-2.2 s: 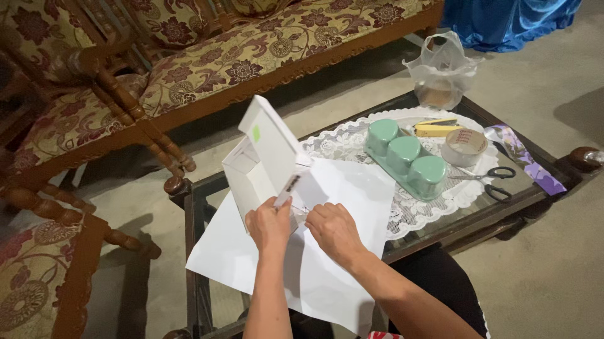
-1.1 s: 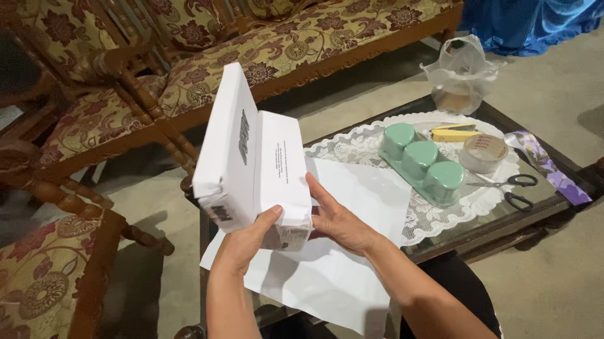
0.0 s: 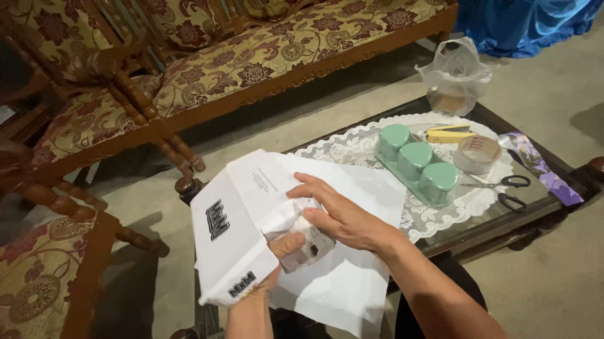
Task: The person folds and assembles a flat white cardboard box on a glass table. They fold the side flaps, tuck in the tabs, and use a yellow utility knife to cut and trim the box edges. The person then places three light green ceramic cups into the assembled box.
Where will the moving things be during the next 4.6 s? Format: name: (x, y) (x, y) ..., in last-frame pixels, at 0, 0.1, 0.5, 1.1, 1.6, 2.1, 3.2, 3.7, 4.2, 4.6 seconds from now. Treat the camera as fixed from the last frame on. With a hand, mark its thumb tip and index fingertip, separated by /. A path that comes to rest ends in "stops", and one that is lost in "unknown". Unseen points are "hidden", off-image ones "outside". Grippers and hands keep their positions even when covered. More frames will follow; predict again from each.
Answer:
white cardboard box: (260, 224) (257, 226) (260, 233) (272, 230) (273, 230) (285, 208) (282, 263) (305, 261) (285, 271) (289, 276)
left hand: (300, 239)/(280, 199) (302, 237)/(283, 199) (308, 224)/(293, 197) (289, 213)/(283, 194) (256, 190)/(291, 185) (254, 192)/(252, 164) (287, 218)/(292, 159) (291, 199)/(280, 155) (282, 210)/(286, 196) (288, 219)/(287, 208)
right hand: (308, 213)/(293, 198) (308, 213)/(293, 201) (309, 206)/(295, 195) (310, 203)/(302, 195) (299, 210)/(297, 207) (324, 180)/(320, 186) (309, 210)/(305, 206) (313, 191)/(310, 188) (324, 181)/(321, 186) (297, 213)/(304, 192)

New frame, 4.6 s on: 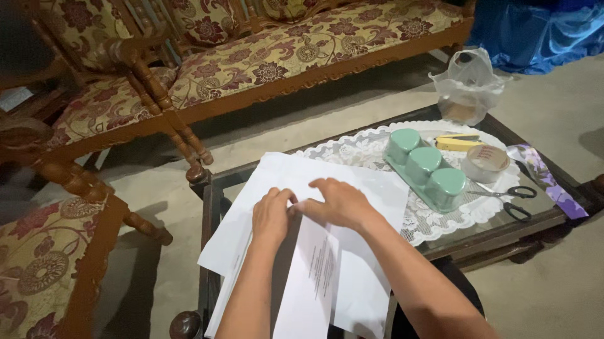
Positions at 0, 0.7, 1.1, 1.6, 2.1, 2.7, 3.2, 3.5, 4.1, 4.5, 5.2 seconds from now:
white cardboard box: (293, 268) (325, 266) (346, 277) (339, 287) (348, 295) (350, 292) (341, 277) (296, 265) (281, 257) stops
left hand: (295, 213)/(294, 202) (311, 220)/(295, 175) (307, 214)/(314, 206) (304, 210)/(307, 207) (313, 216)/(315, 205) (309, 221)/(306, 211) (296, 202)/(288, 190) (327, 217)/(320, 201) (330, 199)/(328, 208) stops
right hand: (305, 206)/(313, 187) (355, 203)/(346, 199) (346, 207)/(338, 205) (315, 211)/(309, 200) (327, 216)/(324, 213) (324, 214)/(324, 210) (334, 208)/(330, 203) (330, 197)/(328, 194) (333, 198)/(331, 206) stops

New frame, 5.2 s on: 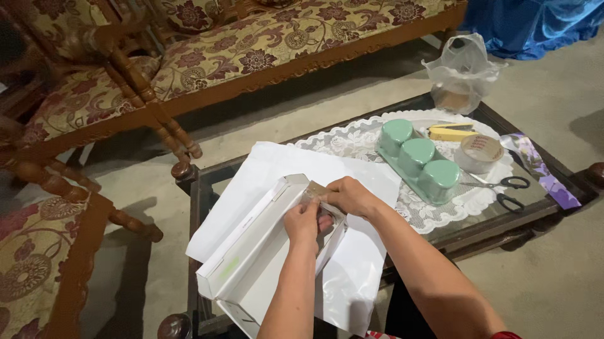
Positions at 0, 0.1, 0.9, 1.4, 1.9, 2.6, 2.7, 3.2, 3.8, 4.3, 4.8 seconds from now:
white cardboard box: (269, 254) (268, 254) (270, 252) (268, 254) (267, 255) (268, 253) (267, 253) (265, 248) (267, 243) (267, 241) (269, 236)
left hand: (316, 197)/(319, 205) (316, 198)/(320, 205) (316, 203)/(322, 207) (329, 202)/(328, 207) (335, 211)/(331, 214) (331, 211)/(330, 208) (324, 208)/(330, 207) (321, 211)/(326, 208) (310, 197)/(319, 199) (308, 193)/(314, 194) (313, 186)/(314, 188)
right hand: (323, 199)/(323, 202) (322, 198)/(322, 201) (328, 208)/(333, 207) (333, 201)/(334, 208) (338, 206)/(340, 210) (335, 207)/(332, 204) (338, 202)/(333, 201) (340, 203)/(333, 206) (330, 211)/(318, 198) (334, 215)/(318, 193) (341, 218)/(322, 193)

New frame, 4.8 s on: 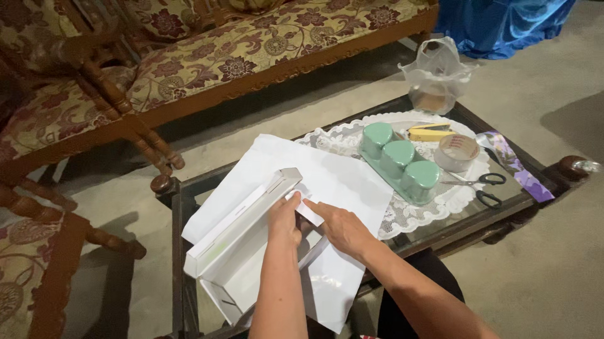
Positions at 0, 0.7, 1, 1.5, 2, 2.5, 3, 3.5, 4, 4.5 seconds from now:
white cardboard box: (255, 245) (252, 242) (252, 242) (251, 243) (250, 244) (252, 245) (225, 216) (228, 188) (250, 179) (271, 200)
left hand: (298, 192)/(299, 193) (294, 199)/(295, 199) (294, 199)/(295, 200) (298, 200)/(300, 202) (302, 200)/(306, 203) (299, 190)/(298, 203) (261, 198)/(254, 201) (276, 203)/(271, 201) (267, 226)/(273, 216) (266, 262)/(258, 234)
right hand: (327, 223)/(307, 198) (306, 216)/(315, 201) (303, 210)/(315, 199) (309, 207)/(320, 206) (313, 212)/(319, 209) (312, 213)/(314, 211) (293, 214)/(281, 217) (280, 216)/(272, 213) (297, 210)/(299, 204) (295, 235)/(292, 228)

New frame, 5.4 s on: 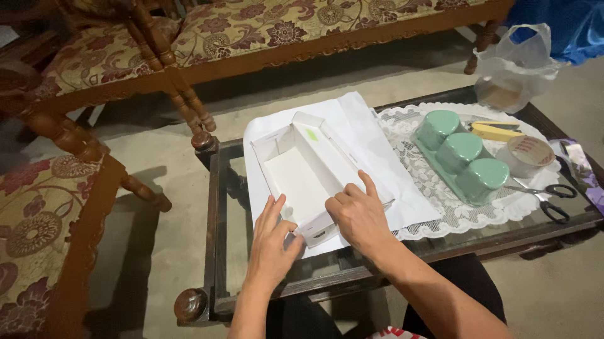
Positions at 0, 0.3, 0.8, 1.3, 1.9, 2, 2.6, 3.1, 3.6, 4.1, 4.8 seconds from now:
white cardboard box: (311, 177) (312, 176) (314, 174) (314, 173) (318, 170) (318, 171) (325, 170) (332, 171) (324, 175) (325, 174) (333, 172)
left hand: (303, 240)/(295, 232) (307, 236)/(297, 233) (293, 237)/(290, 228) (291, 234)/(290, 229) (297, 226)/(291, 224) (297, 225)/(290, 224) (294, 228)/(292, 221) (299, 233)/(301, 225) (301, 232)/(300, 229) (306, 236)/(302, 226) (318, 220)/(324, 220)
right hand: (337, 209)/(337, 212) (338, 210)/(331, 208) (322, 236)/(315, 202) (323, 238)/(316, 200) (314, 242)/(309, 205) (314, 241)/(308, 205) (311, 238)/(312, 220) (310, 235)/(315, 227) (338, 228)/(329, 199) (337, 222)/(338, 222) (339, 218)/(338, 214)

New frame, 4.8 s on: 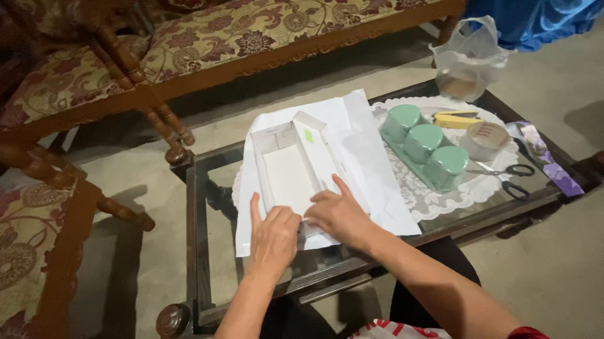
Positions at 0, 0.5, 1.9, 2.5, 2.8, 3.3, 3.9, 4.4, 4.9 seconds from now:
white cardboard box: (300, 174) (302, 162) (279, 146) (289, 140) (274, 133) (281, 140) (300, 140) (305, 134) (314, 127)
yellow stapler: (458, 120) (458, 120) (458, 120) (458, 120) (458, 120) (458, 120) (432, 130) (462, 75) (383, 185)
left hand: (291, 222)/(296, 222) (282, 205)/(283, 204) (304, 214)/(306, 208) (314, 203)/(324, 196) (314, 191)/(319, 184) (317, 205)/(316, 194) (332, 197)/(329, 187) (335, 197)/(333, 185) (341, 202)/(336, 188)
right hand: (310, 218)/(309, 214) (352, 216)/(355, 202) (319, 206)/(313, 197) (404, 207)/(397, 198) (448, 198)/(443, 189) (468, 136)/(468, 133) (445, 135)/(444, 131) (463, 101)/(470, 88) (422, 183)/(391, 194)

